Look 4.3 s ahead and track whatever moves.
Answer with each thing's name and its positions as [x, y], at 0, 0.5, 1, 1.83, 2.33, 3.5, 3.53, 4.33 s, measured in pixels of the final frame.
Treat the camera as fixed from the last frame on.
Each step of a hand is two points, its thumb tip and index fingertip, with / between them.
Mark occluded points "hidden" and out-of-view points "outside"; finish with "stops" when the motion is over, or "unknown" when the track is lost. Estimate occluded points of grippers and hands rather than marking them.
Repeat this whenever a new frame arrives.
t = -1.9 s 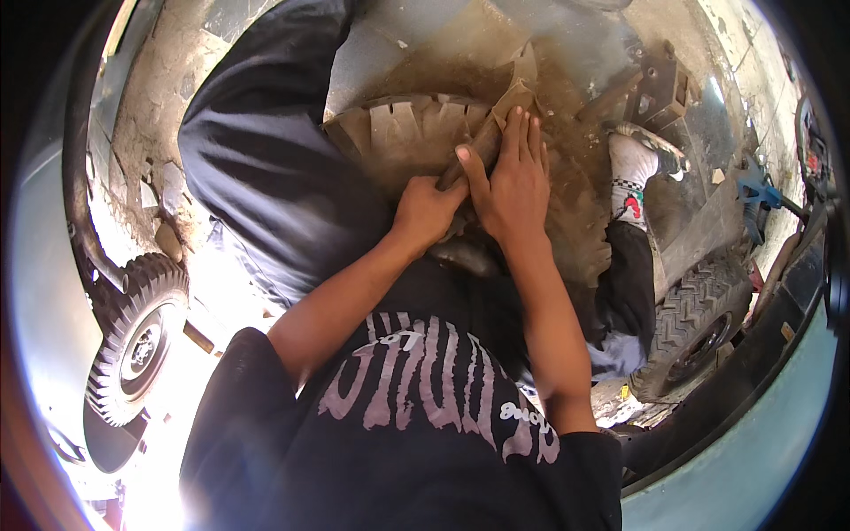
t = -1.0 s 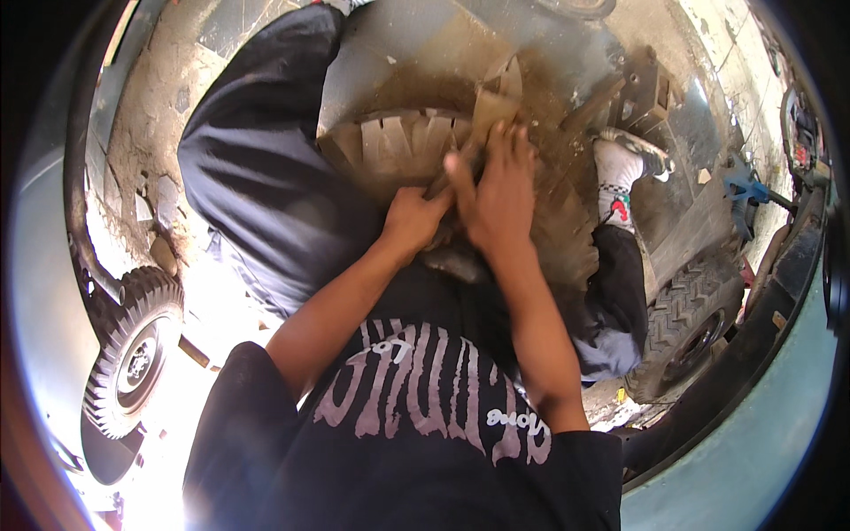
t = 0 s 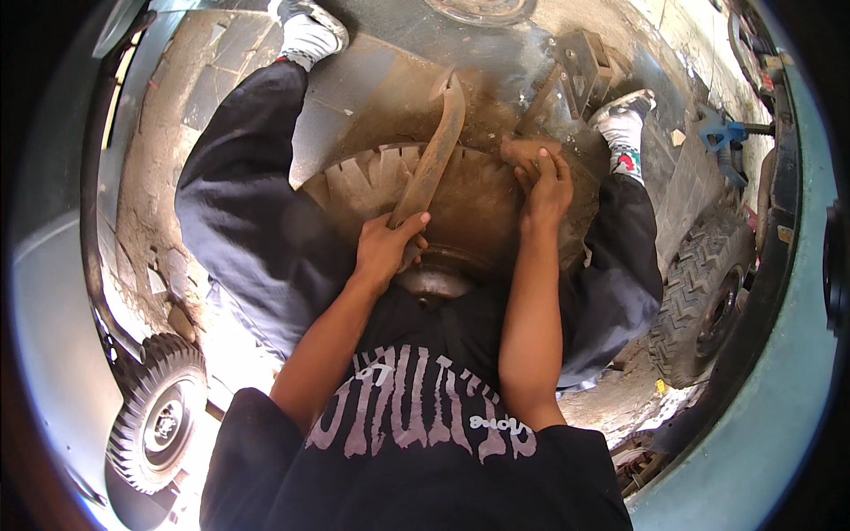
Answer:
rusty curved metal bar: [432, 166] [425, 152] [433, 159] [446, 150] stops
orange-brown worn sandpaper piece: [526, 151] [533, 137] [503, 116] stops
gray-brown folded sandpaper piece: hidden hidden hidden [529, 170] [520, 177] [474, 186] [473, 189] [481, 190]
left hand: [427, 214]/[418, 229] [417, 217]/[415, 229] [421, 227]/[420, 240] [430, 218]/[428, 234] [437, 205]/[432, 218] [447, 210]/[434, 221] stops
right hand: [543, 149]/[543, 148] [544, 139]/[546, 137] [535, 146]/[543, 143] [527, 158]/[533, 160] [537, 162]/[539, 151] [465, 188]/[474, 179] [464, 191]/[472, 181] [480, 181]/[478, 171]

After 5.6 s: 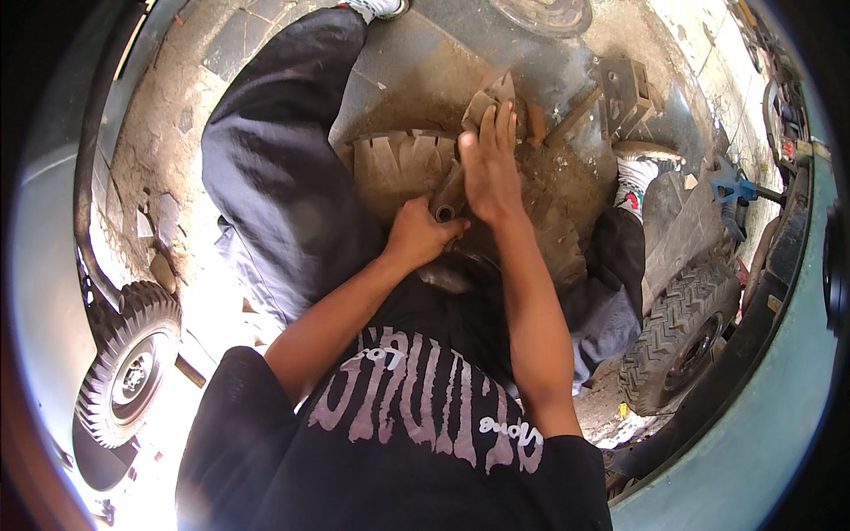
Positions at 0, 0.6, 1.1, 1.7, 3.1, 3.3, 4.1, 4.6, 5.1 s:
gray-brown folded sandpaper piece: [483, 113] [456, 169] [466, 129] [459, 159] [453, 168] [457, 187] [484, 125] [490, 144] [501, 110]
left hand: [455, 225]/[442, 216] [451, 237]/[444, 233] [466, 237]/[459, 239] [455, 237]/[449, 239] [448, 213]/[463, 221] [433, 197]/[462, 213] [431, 205]/[453, 229] [426, 211]/[445, 234] [418, 213]/[439, 229]
right hand: [448, 154]/[495, 113] [432, 203]/[473, 147] [432, 181]/[481, 130] [425, 214]/[473, 148] [440, 206]/[469, 157] [459, 208]/[467, 183] [462, 126]/[507, 101] [467, 145]/[515, 126] unknown

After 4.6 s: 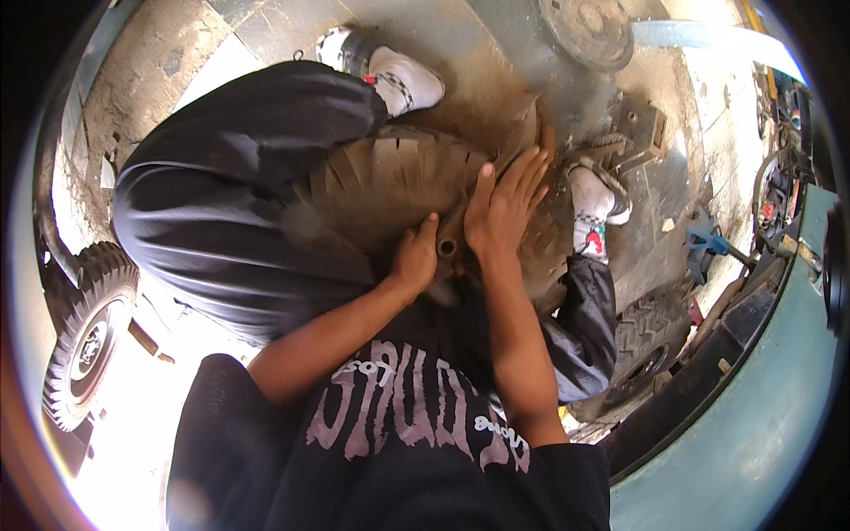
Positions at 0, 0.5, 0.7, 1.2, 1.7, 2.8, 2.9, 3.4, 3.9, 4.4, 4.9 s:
rusty curved metal bar: [482, 179] [480, 180] [487, 180] [487, 180] [475, 192] [487, 171] [485, 174] [482, 166] stops
gray-brown folded sandpaper piece: [511, 162] [528, 128] [534, 116] [531, 117] [529, 119] [471, 195] [467, 204] [486, 174] [485, 167] [485, 167] [491, 157]
left hand: [428, 212]/[439, 236] [418, 211]/[433, 229] [434, 208]/[457, 236] [433, 210]/[456, 237] [430, 209]/[443, 232] [427, 201]/[447, 213] [426, 201]/[444, 208] [419, 200]/[431, 204] [419, 203]/[436, 210] stops

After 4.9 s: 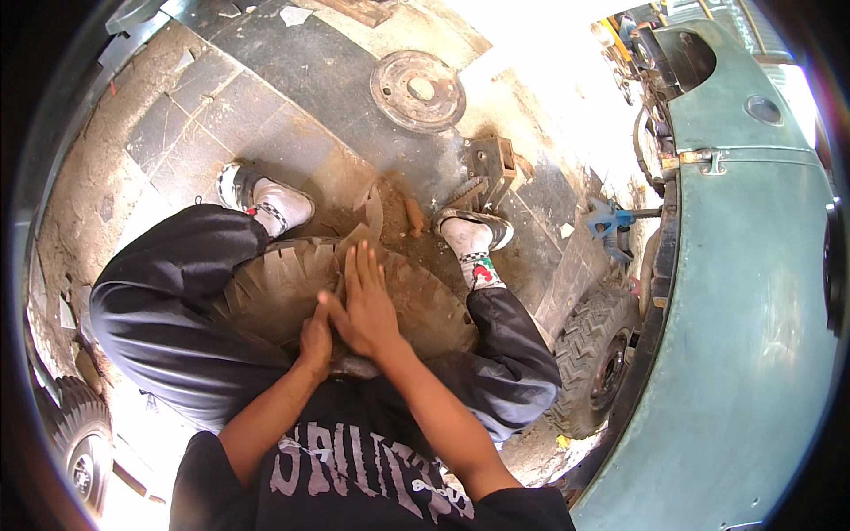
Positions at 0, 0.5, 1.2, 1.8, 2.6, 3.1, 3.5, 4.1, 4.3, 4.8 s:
gray-brown folded sandpaper piece: [356, 244] [365, 236] [346, 295] [346, 284] [356, 233] [363, 253] [353, 233] [352, 257] [368, 220] [372, 212]
right hand: [318, 303]/[356, 253] [324, 294]/[359, 247] [324, 356]/[343, 293] [326, 347]/[346, 286] [327, 298]/[352, 241] [341, 308]/[359, 256] [330, 281]/[349, 240] [341, 289]/[348, 255] [346, 263]/[359, 231] [349, 254]/[364, 219]

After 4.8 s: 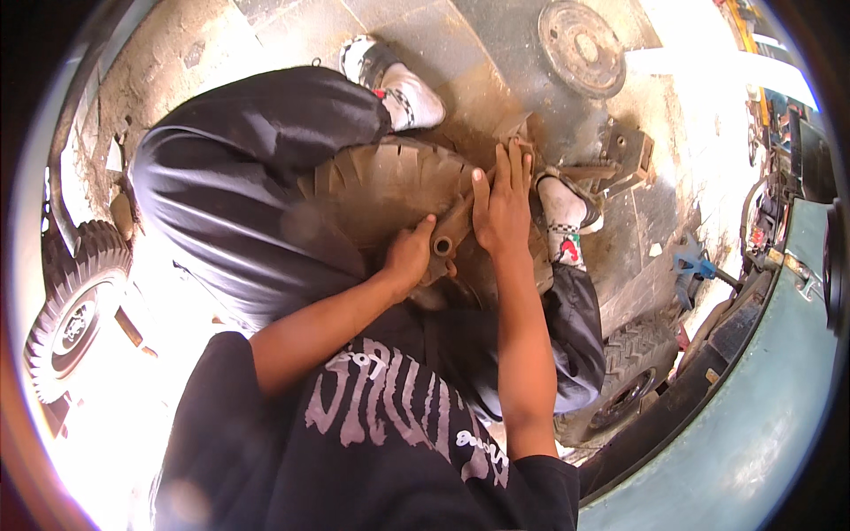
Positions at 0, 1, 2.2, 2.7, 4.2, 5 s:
gray-brown folded sandpaper piece: [514, 149] [515, 148] [473, 217] [476, 213] [506, 185] [528, 141]
left hand: [433, 215]/[443, 239] [435, 213]/[450, 244] [428, 220]/[433, 236] [425, 218]/[436, 235] [418, 212]/[427, 232] [447, 224]/[444, 260]
right hand: [474, 181]/[500, 151] [483, 185]/[507, 152] [421, 259]/[469, 216] [414, 258]/[474, 218] [447, 204]/[504, 181] [471, 163]/[523, 138]

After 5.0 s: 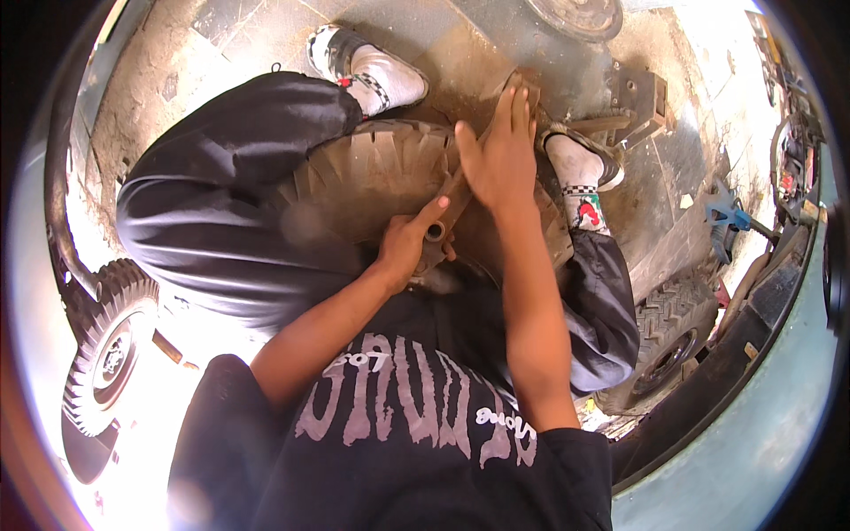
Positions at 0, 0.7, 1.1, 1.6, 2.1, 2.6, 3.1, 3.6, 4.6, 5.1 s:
rusty curved metal bar: [466, 175] [472, 165] stops
gray-brown folded sandpaper piece: [521, 93] [517, 74] [522, 77] [515, 75] [516, 73] [515, 70] [523, 69] [513, 69] [512, 70] [520, 69]
right hand: [460, 127]/[515, 91] [475, 105]/[519, 61] [473, 111]/[519, 66] [485, 95]/[525, 56] [476, 102]/[520, 59] [479, 102]/[520, 58] [475, 103]/[517, 61] [482, 93]/[522, 55] [478, 98]/[521, 60] [462, 92]/[519, 57]

